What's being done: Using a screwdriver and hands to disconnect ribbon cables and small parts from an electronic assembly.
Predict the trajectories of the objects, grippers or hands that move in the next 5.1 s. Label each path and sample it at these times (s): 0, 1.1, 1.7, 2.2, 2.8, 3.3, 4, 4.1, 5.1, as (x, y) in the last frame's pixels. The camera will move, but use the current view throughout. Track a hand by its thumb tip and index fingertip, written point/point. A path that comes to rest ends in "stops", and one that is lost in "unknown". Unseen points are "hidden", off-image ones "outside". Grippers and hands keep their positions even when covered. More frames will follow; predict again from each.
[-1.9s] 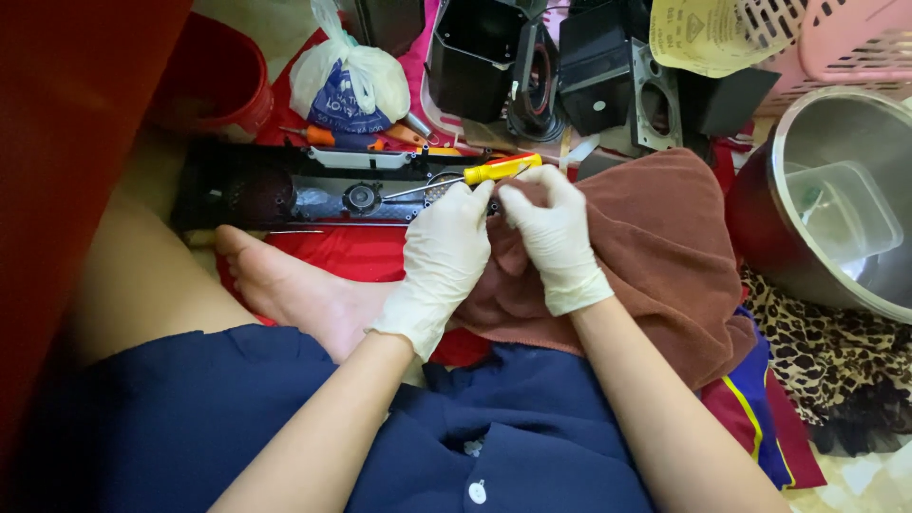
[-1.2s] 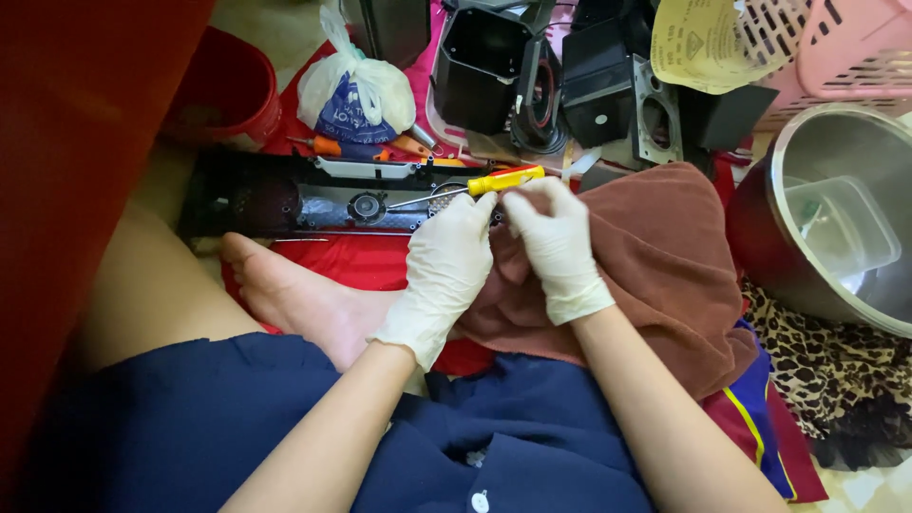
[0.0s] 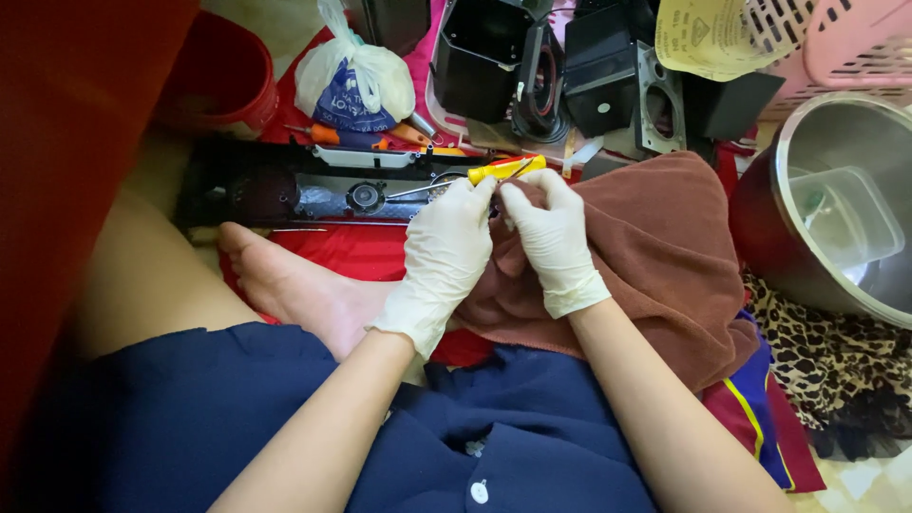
narrow green circuit board: (504, 180) (504, 182) (500, 190) (496, 196) (494, 197) (490, 198) (480, 179) (484, 189) (468, 191)
left hand: (484, 206)/(498, 180) (486, 201)/(497, 161) (488, 208)/(484, 145) (481, 213)/(476, 146) (481, 209)/(480, 146) (481, 207)/(488, 154) (456, 186)/(455, 179) (458, 192)/(460, 184) (494, 187)/(494, 187)
right hand: (499, 189)/(506, 188) (499, 189)/(510, 187) (490, 199)/(499, 195) (534, 173)/(540, 178) (526, 175)/(536, 173) (514, 182)/(525, 174) (558, 151)/(549, 170) (558, 150)/(552, 155) (509, 173)/(524, 175)

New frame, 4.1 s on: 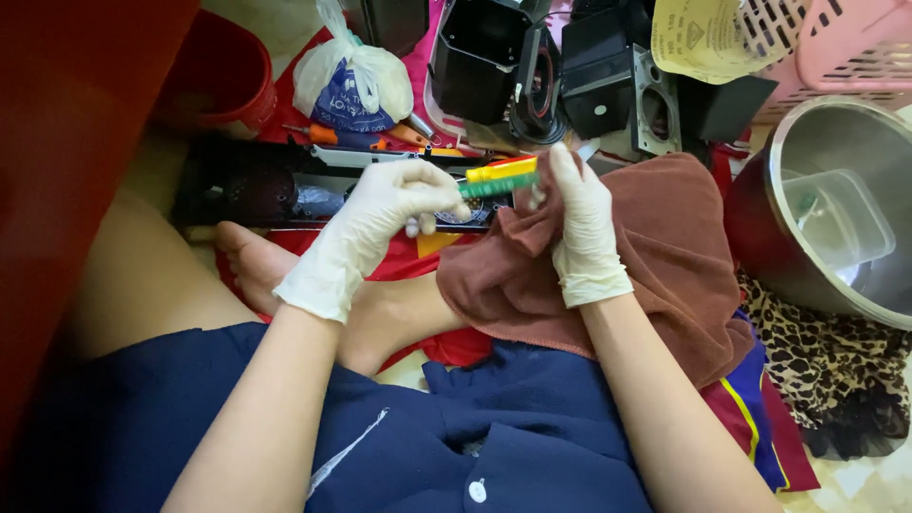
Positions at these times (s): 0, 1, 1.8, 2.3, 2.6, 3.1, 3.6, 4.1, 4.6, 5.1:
narrow green circuit board: (482, 188) (466, 190) (472, 195) (482, 214) (499, 233) (490, 220) (488, 223) (494, 231) (487, 223) (508, 250)
left hand: (456, 191)/(458, 183) (492, 186)/(492, 186) (474, 175)/(474, 193) (495, 194)/(482, 219) (520, 215)/(496, 240) (508, 200)/(493, 225) (505, 206)/(489, 232) (504, 208)/(490, 226) (509, 216)/(487, 242) (520, 244)/(509, 255)
right hand: (557, 149)/(550, 154) (507, 172)/(522, 175) (531, 158)/(536, 162) (487, 188)/(488, 183) (513, 166)/(514, 171) (498, 176)/(498, 177) (504, 175)/(507, 172) (528, 161)/(525, 168) (496, 173)/(495, 171) (556, 153)/(547, 163)

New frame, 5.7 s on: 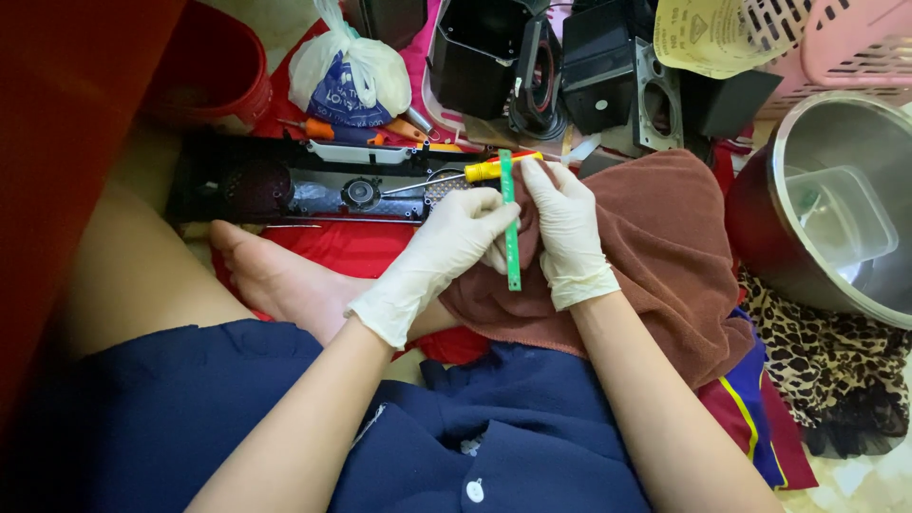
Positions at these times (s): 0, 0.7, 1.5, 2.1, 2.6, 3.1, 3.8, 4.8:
narrow green circuit board: (510, 219) (488, 186) (514, 218) (513, 220) (520, 224) (501, 211) (505, 216) (494, 231)
left hand: (524, 201)/(512, 227) (490, 169)/(491, 193) (532, 201)/(516, 228) (530, 203)/(515, 228) (529, 203)/(520, 225) (518, 195)/(506, 221) (520, 201)/(502, 224) (507, 228)/(491, 243)
right hand: (525, 157)/(524, 165) (516, 164)/(516, 168) (524, 154)/(526, 167) (529, 152)/(528, 162) (555, 148)/(549, 160) (543, 150)/(537, 162) (537, 150)/(537, 160) (577, 145)/(570, 158)

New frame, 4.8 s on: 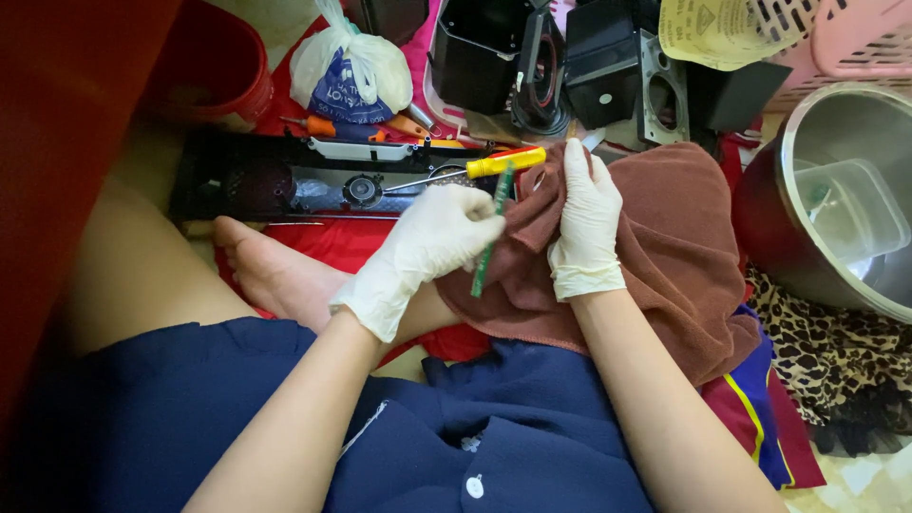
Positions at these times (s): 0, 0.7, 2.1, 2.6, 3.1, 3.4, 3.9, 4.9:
narrow green circuit board: (493, 228) (509, 204) (449, 156) (462, 168) (468, 168) (425, 139) (464, 170) (471, 179)
left hand: (506, 224)/(491, 240) (515, 187)/(516, 199) (451, 141)/(454, 152) (468, 156)/(472, 165) (474, 155)/(478, 164) (423, 129)/(429, 134) (463, 159)/(465, 161) (478, 170)/(478, 171)
right hand: (576, 140)/(570, 153) (551, 140)/(549, 146) (485, 181)/(490, 171) (474, 191)/(479, 175) (477, 190)/(483, 174) (470, 194)/(474, 180) (478, 188)/(483, 174) (480, 189)/(484, 177)

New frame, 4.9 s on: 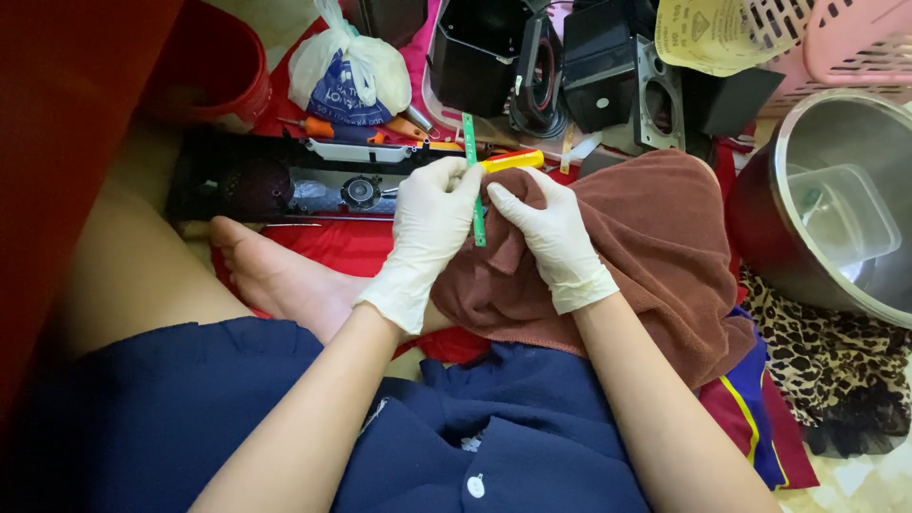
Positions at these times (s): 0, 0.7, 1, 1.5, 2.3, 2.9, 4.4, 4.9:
narrow green circuit board: (475, 180) (468, 182) (450, 173) (468, 180) (453, 166) (486, 189) (479, 202) (545, 126)
left hand: (481, 171)/(481, 172) (474, 173)/(474, 176) (454, 167)/(456, 171) (471, 173)/(473, 177) (456, 154)/(461, 158) (491, 176)/(495, 175) (486, 193)/(491, 207) (550, 130)/(540, 141)
right hand: (484, 189)/(488, 177) (480, 195)/(484, 180) (465, 212)/(470, 196) (476, 201)/(479, 184) (468, 209)/(473, 191) (491, 178)/(501, 168) (515, 160)/(523, 157) (540, 166)/(544, 165)

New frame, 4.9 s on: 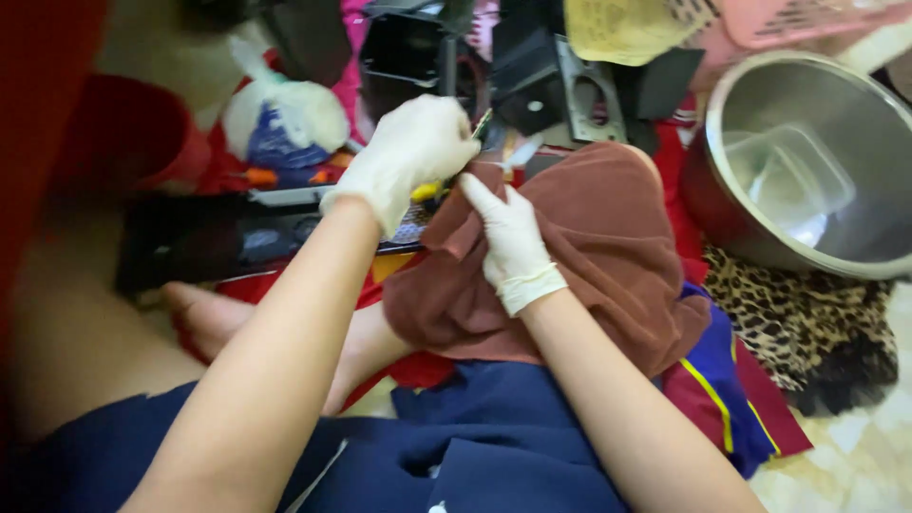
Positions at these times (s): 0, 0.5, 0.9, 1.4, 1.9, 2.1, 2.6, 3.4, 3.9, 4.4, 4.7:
brown towel: (563, 261) (584, 260) (584, 259) (549, 260) (482, 297) stops
narrow green circuit board: (477, 131) (512, 136) (534, 139) (534, 139) (534, 139) (534, 139) (534, 139) hidden hidden hidden hidden
yellow-handled screwdriver: (425, 191) (425, 191) (425, 191) (425, 191) (420, 189) (426, 184) (426, 168) (404, 115) (383, 120) (373, 117) (371, 118)
left hand: (474, 138)/(468, 149) (541, 132)/(532, 128) (537, 114)/(525, 124) (406, 208)/(389, 190) (378, 190)/(376, 189) (390, 195)/(379, 193) (396, 181)/(384, 189) (351, 198)/(301, 144) (348, 203)/(332, 172) stops
right hand: (466, 176)/(473, 173) (481, 194)/(469, 179) (460, 198)/(455, 195) (400, 257)/(415, 238) (423, 218)/(427, 206) (425, 212)/(429, 204) (457, 162)/(466, 171) (335, 85)/(371, 69) (303, 93)/(341, 77) (285, 97)/(322, 74) (291, 99)/(317, 76)

